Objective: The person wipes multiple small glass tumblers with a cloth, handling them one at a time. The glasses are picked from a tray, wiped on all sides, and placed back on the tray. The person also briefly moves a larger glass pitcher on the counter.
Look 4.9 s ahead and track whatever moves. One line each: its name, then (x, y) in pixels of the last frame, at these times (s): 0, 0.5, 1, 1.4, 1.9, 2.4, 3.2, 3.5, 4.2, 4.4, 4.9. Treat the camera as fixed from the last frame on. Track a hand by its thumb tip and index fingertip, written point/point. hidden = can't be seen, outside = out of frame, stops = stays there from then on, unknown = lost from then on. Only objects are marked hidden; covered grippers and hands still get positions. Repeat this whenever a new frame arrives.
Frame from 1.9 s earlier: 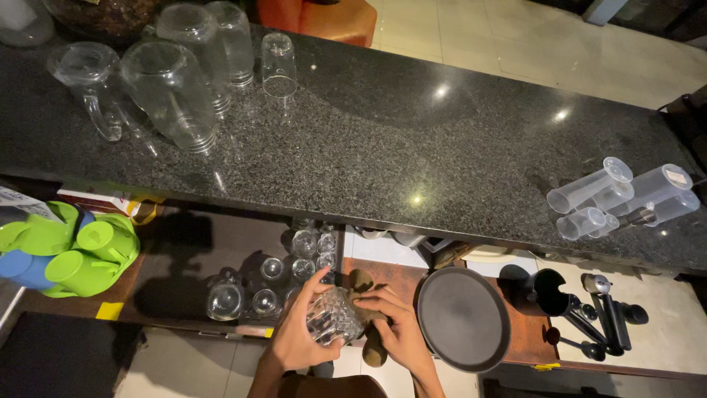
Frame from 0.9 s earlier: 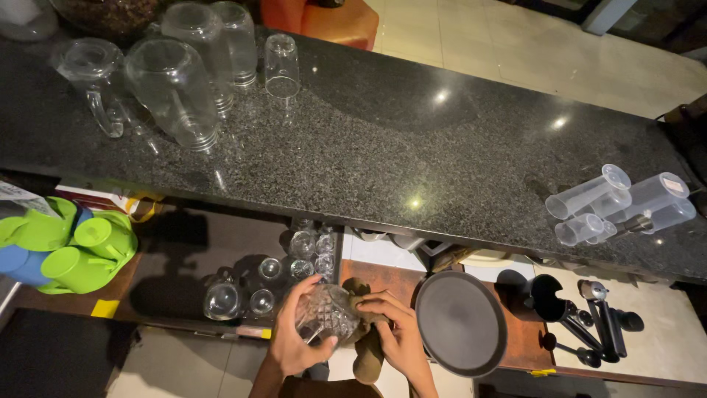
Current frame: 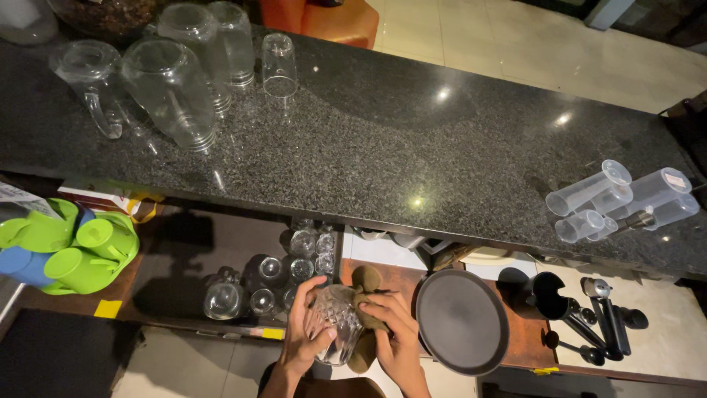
cut-pattern glass tumbler: (335, 322) (340, 323) (337, 318) (342, 321) (334, 318) (341, 335) (326, 317) (340, 321) (332, 302) (335, 303) (338, 301)
brown cloth: (368, 315) (368, 324) (372, 303) (368, 331) (369, 330) (378, 332) (363, 299) (369, 327) (362, 318) (362, 317) (363, 336)
left hand: (333, 330)/(323, 277) (331, 331)/(329, 277) (330, 321)/(327, 278) (332, 330)/(326, 277) (328, 325)/(318, 286) (333, 352)/(330, 306) (332, 323)/(317, 293) (335, 324)/(326, 297) (324, 303)/(312, 290) (328, 304)/(317, 293) (343, 310)/(317, 285)
right hand: (375, 323)/(364, 306) (385, 318)/(371, 298) (372, 322)/(368, 305) (376, 315)/(370, 294) (379, 320)/(369, 300) (376, 315)/(358, 302) (369, 334)/(354, 316) (382, 322)/(375, 305) (363, 331)/(356, 316) (370, 328)/(362, 310) (371, 318)/(368, 296)

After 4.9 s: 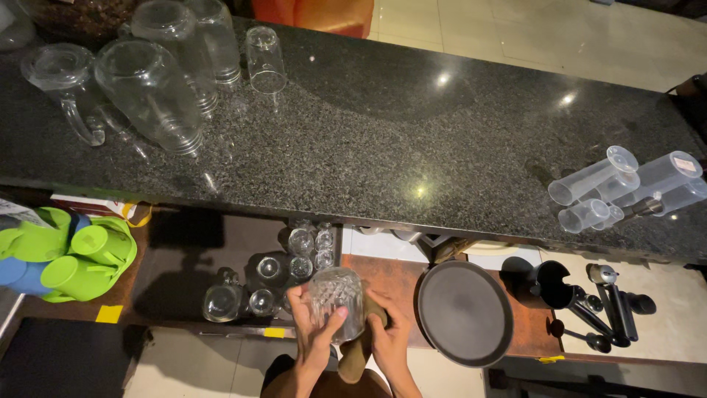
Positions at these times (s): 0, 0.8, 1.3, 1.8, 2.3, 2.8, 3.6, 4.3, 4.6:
cut-pattern glass tumbler: (336, 302) (340, 300) (339, 298) (350, 298) (341, 295) (346, 299) (314, 292) (272, 281) (271, 286)
brown cloth: (362, 335) (372, 318) (370, 336) (378, 313) (371, 327) (375, 314) (339, 300) (298, 320) (293, 324)
left hand: (341, 310)/(315, 285) (356, 313)/(336, 282) (344, 306)/(318, 272) (347, 309)/(334, 279) (354, 305)/(332, 273) (347, 314)/(329, 271) (316, 300)/(307, 268) (273, 284)/(264, 258) (267, 291)/(268, 259)
right hand: (371, 317)/(367, 295) (379, 309)/(375, 286) (378, 322)/(371, 301) (388, 303)/(383, 279) (377, 311)/(373, 289) (381, 298)/(376, 278) (351, 295)/(347, 276) (313, 299)/(310, 279) (312, 302)/(310, 284)

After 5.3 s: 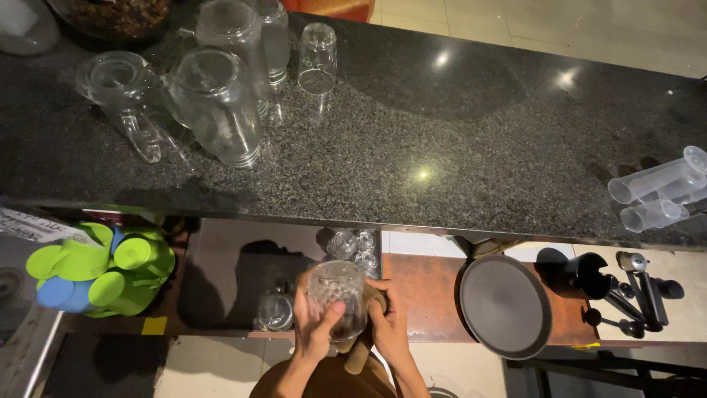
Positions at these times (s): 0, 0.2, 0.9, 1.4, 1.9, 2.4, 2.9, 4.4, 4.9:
cut-pattern glass tumbler: (336, 298) (332, 297) (322, 299) (297, 283) (279, 271) (276, 262) (281, 259) (285, 258) (286, 255)
brown cloth: (365, 332) (357, 337) (341, 323) (339, 341) (377, 301) (380, 263) (367, 225) stops
left hand: (341, 306)/(326, 271) (335, 300)/(319, 266) (315, 302)/(302, 267) (294, 291)/(267, 258) (292, 285)/(257, 249) (288, 277)/(253, 243) (287, 277)/(263, 239) (282, 257)/(271, 239) (282, 254)/(269, 238)
right hand: (371, 302)/(367, 285) (366, 307)/(363, 291) (353, 291)/(347, 274) (367, 319)/(348, 307) (410, 287)/(416, 270) (390, 269)/(396, 257) (292, 259)/(300, 243) (299, 264)/(307, 251) (294, 252)/(298, 229)

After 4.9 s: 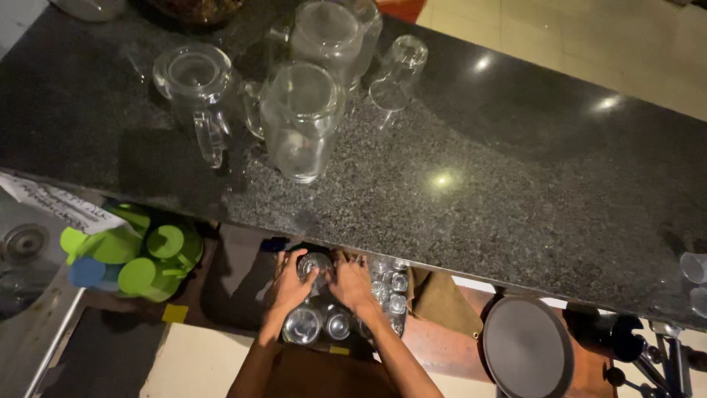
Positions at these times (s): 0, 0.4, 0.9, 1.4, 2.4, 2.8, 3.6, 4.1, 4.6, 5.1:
brown cloth: (442, 302) (442, 302) (442, 302) (442, 302) (442, 302) (442, 302) (442, 302) (459, 297) (455, 309) outside
small plain glass tumbler: (398, 73) (398, 73) (398, 73) (391, 64) (408, 189) (400, 271) (399, 338) (423, 356) (426, 370) (429, 350)
left hand: (313, 271)/(303, 252) (321, 255)/(316, 252) (371, 227)/(366, 226) (380, 210)/(378, 209) (390, 238)/(376, 217) (409, 323)/(391, 255) (410, 367)/(395, 320) (434, 377)/(429, 339) (440, 392)/(434, 349) (444, 366)/(431, 335)
right hand: (328, 274)/(335, 249) (337, 295)/(331, 276) (411, 106)/(424, 89) (389, 74)/(419, 33) (424, 197)/(453, 167) (419, 306)/(448, 274) (456, 358)/(465, 333) (446, 299)/(465, 282) (445, 301)/(449, 291) (511, 370)/(515, 360)

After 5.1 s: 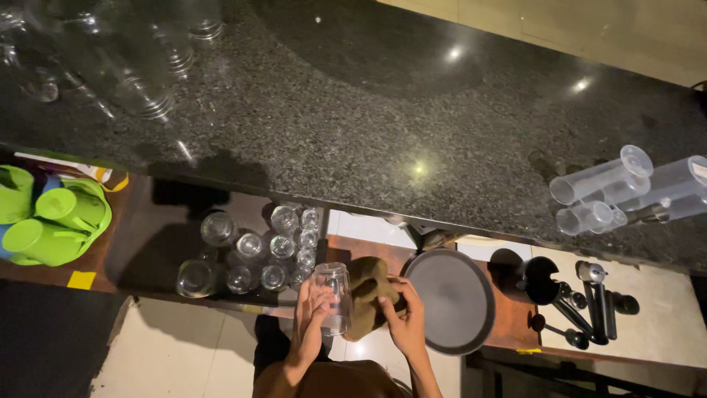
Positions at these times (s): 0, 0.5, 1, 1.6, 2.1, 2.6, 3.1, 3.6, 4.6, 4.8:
brown cloth: (368, 294) (374, 310) (368, 311) (362, 308) (361, 298) (363, 295) (360, 315) (353, 292) (333, 304) (331, 299)
small plain glass tumbler: (333, 298) (354, 299) (352, 288) (346, 275) (344, 285) (346, 295) (341, 282) (334, 281) (311, 262) (309, 267)
left hand: (325, 303)/(319, 278) (351, 304)/(339, 274) (356, 290)/(342, 265) (352, 281)/(338, 257) (347, 289)/(333, 264) (348, 297)/(332, 273) (347, 289)/(325, 261) (334, 291)/(319, 262) (310, 271)/(298, 242) (308, 272)/(300, 244)
right hand: (381, 299)/(387, 290) (380, 310)/(387, 294) (377, 316)/(378, 293) (378, 321)/(372, 298) (374, 308)/(369, 284) (378, 311)/(371, 292) (378, 339)/(368, 317) (365, 309)/(358, 286) (340, 322)/(332, 299) (337, 317)/(331, 292)

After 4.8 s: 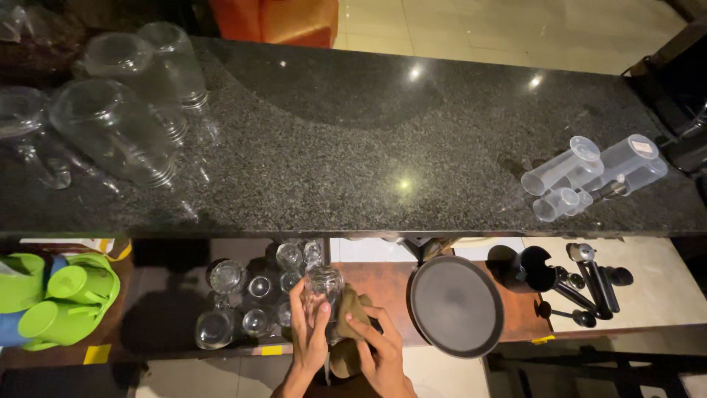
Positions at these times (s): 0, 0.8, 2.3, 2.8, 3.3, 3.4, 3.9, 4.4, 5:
brown cloth: (349, 326) (347, 322) (370, 319) (413, 315) (449, 330) (462, 331) (475, 319) (429, 316) (404, 303)
small plain glass tumbler: (324, 298) (316, 299) (347, 293) (387, 302) (432, 300) (441, 306) (448, 302) (402, 286) (381, 294)
left hand: (324, 303)/(311, 278) (322, 307)/(297, 277) (353, 303)/(333, 270) (392, 313)/(379, 275) (436, 314)/(426, 278) (446, 320)/(436, 282) (453, 314)/(439, 278) (410, 291)/(389, 265) (383, 308)/(369, 277)
right hand: (360, 340)/(349, 317) (360, 331)/(348, 315) (376, 343)/(371, 317) (414, 335)/(416, 312) (443, 361)/(448, 331) (453, 357)/(462, 329) (471, 345)/(477, 319) (433, 346)/(429, 320) (410, 315)/(407, 294)

